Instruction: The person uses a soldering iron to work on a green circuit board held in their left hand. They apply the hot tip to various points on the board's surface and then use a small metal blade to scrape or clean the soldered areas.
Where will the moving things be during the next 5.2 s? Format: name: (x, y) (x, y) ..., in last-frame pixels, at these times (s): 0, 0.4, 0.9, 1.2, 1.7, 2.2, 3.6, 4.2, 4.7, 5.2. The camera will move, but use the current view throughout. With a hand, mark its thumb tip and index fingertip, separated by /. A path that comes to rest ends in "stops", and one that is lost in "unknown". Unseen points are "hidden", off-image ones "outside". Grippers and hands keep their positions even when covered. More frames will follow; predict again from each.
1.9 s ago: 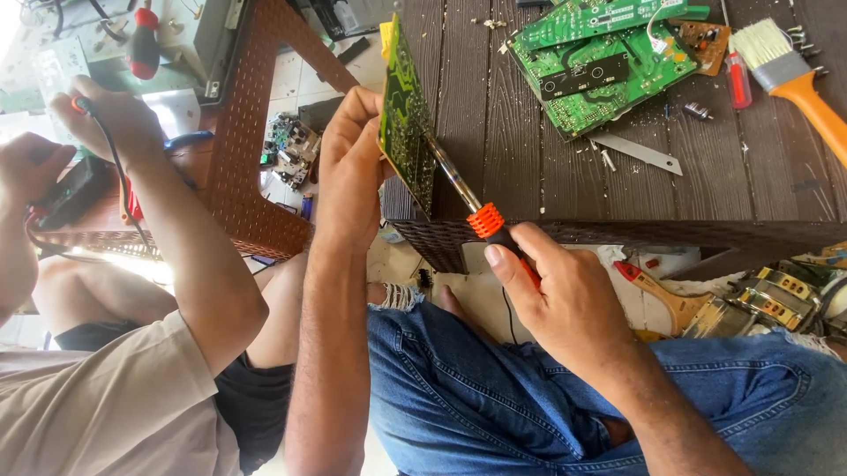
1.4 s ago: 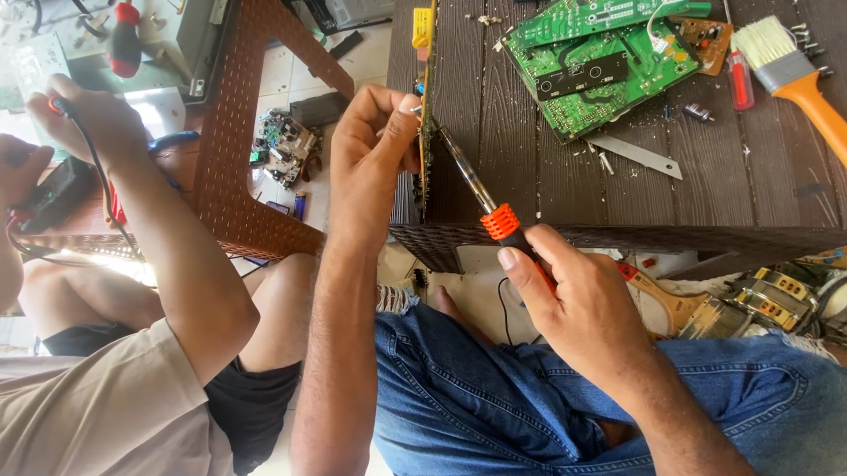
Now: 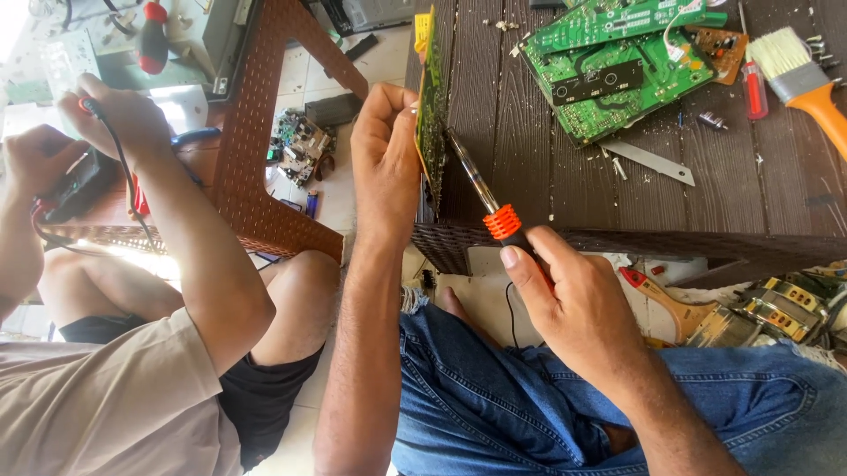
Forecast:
green circuit board with tan component side: (431, 114) (441, 115) (438, 114) (436, 114) (433, 116) (432, 115) (432, 113) (445, 114) stops
left hand: (415, 100)/(417, 125) (424, 102)/(426, 124) (419, 101)/(425, 121) (417, 102)/(424, 121) (413, 102)/(421, 124) (413, 101)/(420, 124) (418, 107)/(430, 69) (426, 111)/(418, 52) (433, 108)/(444, 72) (434, 106)/(445, 71)
right hand: (508, 256)/(535, 278) (507, 269)/(533, 292) (511, 265)/(531, 290) (514, 264)/(532, 290) (512, 260)/(535, 288) (511, 262)/(525, 292) (507, 262)/(536, 291) (513, 272)/(535, 269) (517, 273)/(537, 265) (520, 273)/(536, 266)

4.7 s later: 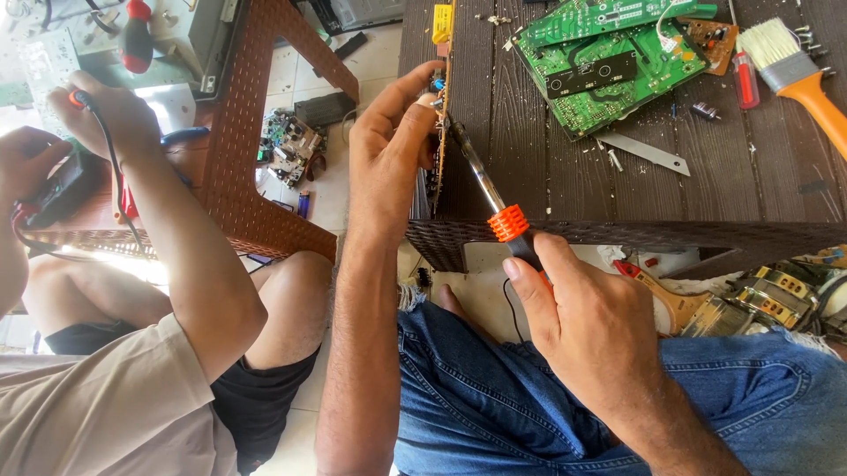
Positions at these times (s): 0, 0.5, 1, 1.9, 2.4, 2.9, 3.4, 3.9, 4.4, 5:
left hand: (429, 101)/(439, 65) (430, 99)/(440, 64) (425, 101)/(433, 64) (421, 99)/(430, 65) (422, 102)/(433, 65) (424, 95)/(438, 70) (413, 101)/(431, 69) (416, 98)/(435, 71) (405, 103)/(436, 78) (417, 102)/(435, 77)
right hand: (517, 267)/(537, 258) (521, 267)/(536, 259) (521, 262)/(538, 260) (516, 262)/(536, 279) (515, 261)/(535, 255) (516, 261)/(533, 252) (514, 263)/(531, 256) (514, 264)/(534, 263) (521, 266)/(547, 279) (518, 265)/(549, 286)

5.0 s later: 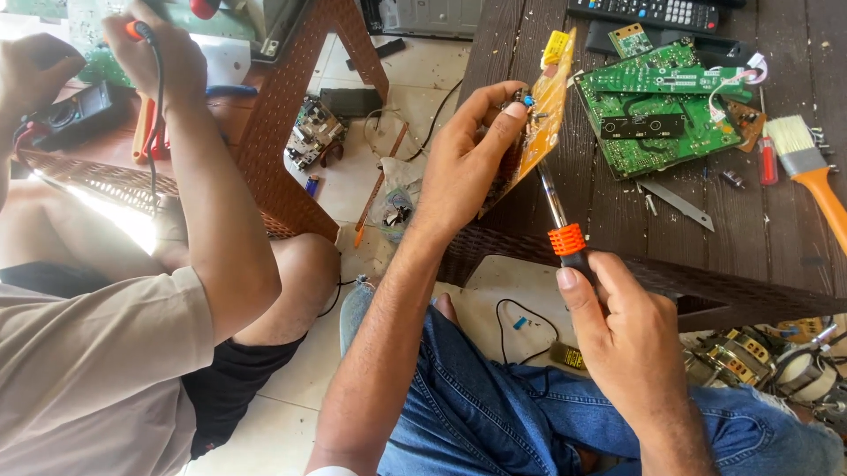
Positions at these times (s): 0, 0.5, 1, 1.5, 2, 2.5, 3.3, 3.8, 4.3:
green circuit board with tan component side: (535, 128) (526, 123) (519, 121) (516, 119) (512, 117) (516, 118) (516, 118) (511, 117) (480, 119)
orange and grey soldering iron: (566, 239) (565, 237) (566, 235) (571, 236) (562, 232) (554, 233) (540, 239) (541, 237) (535, 260)
left hand: (518, 109)/(527, 91) (514, 104)/(530, 91) (507, 106)/(526, 87) (504, 104)/(523, 86) (501, 104)/(518, 86) (504, 102)/(522, 84) (505, 104)/(519, 87) (499, 102)/(516, 90) (451, 90)/(487, 73)
right hand: (567, 278)/(588, 305) (569, 276)/(582, 292) (579, 267)/(547, 281) (585, 267)/(555, 282) (571, 264)/(548, 279) (557, 265)/(540, 277) (543, 268)/(525, 289) (543, 273)/(562, 303) (540, 296)/(533, 316)

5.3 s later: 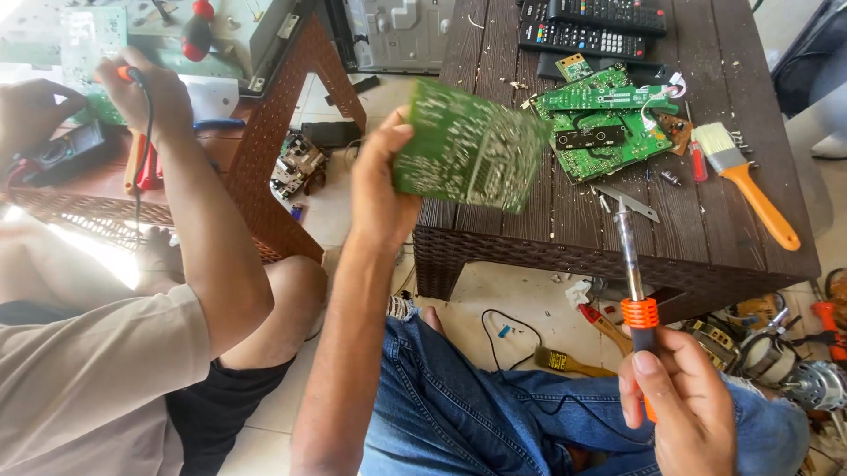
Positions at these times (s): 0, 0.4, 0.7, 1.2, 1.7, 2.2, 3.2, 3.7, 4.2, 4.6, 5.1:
green circuit board with tan component side: (470, 147) (484, 159) (475, 156) stops
orange and grey soldering iron: (639, 312) (604, 287) (620, 255) (663, 194) (547, 202) (548, 215) (546, 215) (537, 214) (525, 207) stops
left hand: (403, 129)/(432, 108) (433, 139)/(436, 106) (423, 139)/(417, 100) (422, 137)/(420, 108) stops
right hand: (643, 356)/(630, 332) (613, 339)/(633, 295) (650, 320)/(644, 281) (665, 278)/(688, 236) (579, 244)/(581, 228) (579, 248)/(575, 232) (571, 248)/(565, 234) (565, 251)/(557, 232) (551, 243)/(540, 227) (549, 242)/(537, 226) (550, 228)/(542, 218)

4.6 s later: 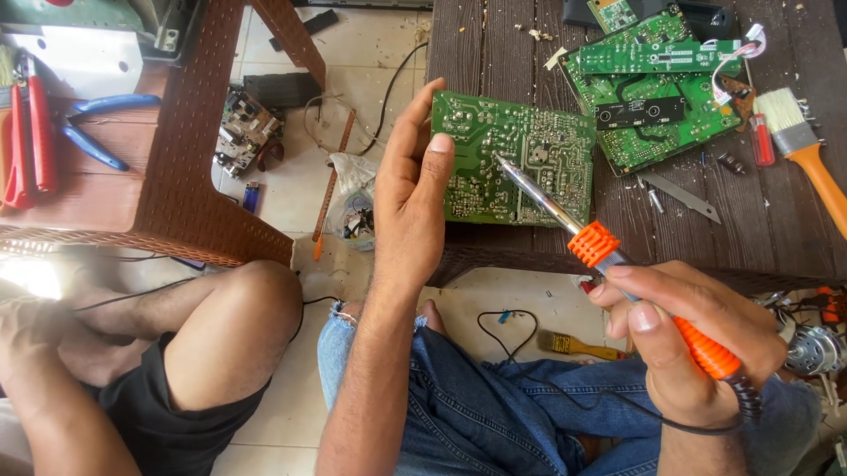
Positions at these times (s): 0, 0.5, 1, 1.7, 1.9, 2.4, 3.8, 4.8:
green circuit board with tan component side: (513, 159) (511, 160) (516, 146) (517, 146) (517, 147) (515, 147) (514, 141) (515, 138)
orange and grey soldering iron: (594, 243) (595, 238) (599, 218) (600, 213) (599, 212) (602, 207) (600, 235) (581, 228)
right hand: (643, 303)/(616, 270) (645, 284)/(619, 257) (650, 259)/(630, 229) (651, 253)/(626, 225) (652, 247)/(629, 217) (662, 234)/(632, 205) (632, 300)/(606, 261) (610, 288)/(590, 258)

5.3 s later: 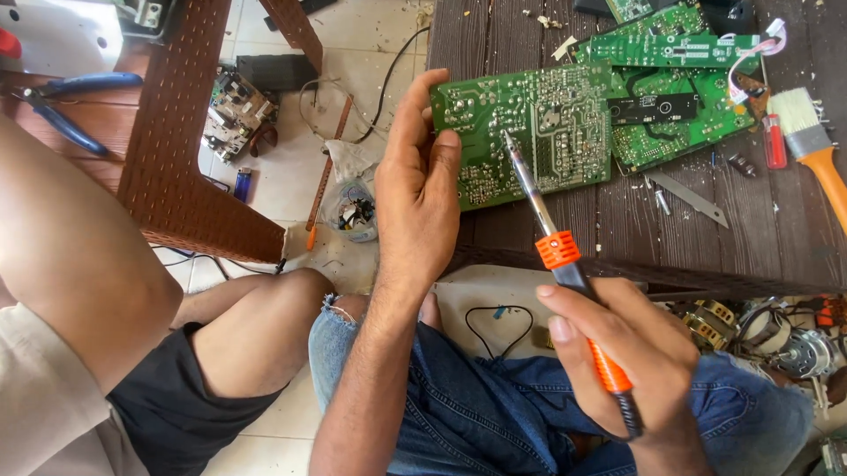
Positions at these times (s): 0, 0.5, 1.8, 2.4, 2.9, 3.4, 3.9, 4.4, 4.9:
green circuit board with tan component side: (524, 136) (532, 134) (550, 142) (546, 145) (558, 159) (558, 147) stops
orange and grey soldering iron: (559, 250) (555, 252) (563, 270) (579, 318) (655, 325) (717, 297) (576, 264) (569, 252) (570, 246)
left hand: (447, 132)/(443, 76) (452, 131)/(454, 87) (463, 76)/(469, 52) (453, 74)/(468, 72) (463, 83)/(488, 104) (463, 68)/(485, 95) (473, 70)/(491, 104) (472, 75)/(488, 107) (471, 73)/(494, 103)
right hand: (561, 319)/(550, 293) (563, 311)/(540, 295) (545, 340)/(530, 315) (569, 388)/(541, 348) (614, 431)/(643, 346) (677, 365)/(671, 353) (587, 317)/(600, 282) (580, 301)/(593, 270) (585, 288)/(589, 259)

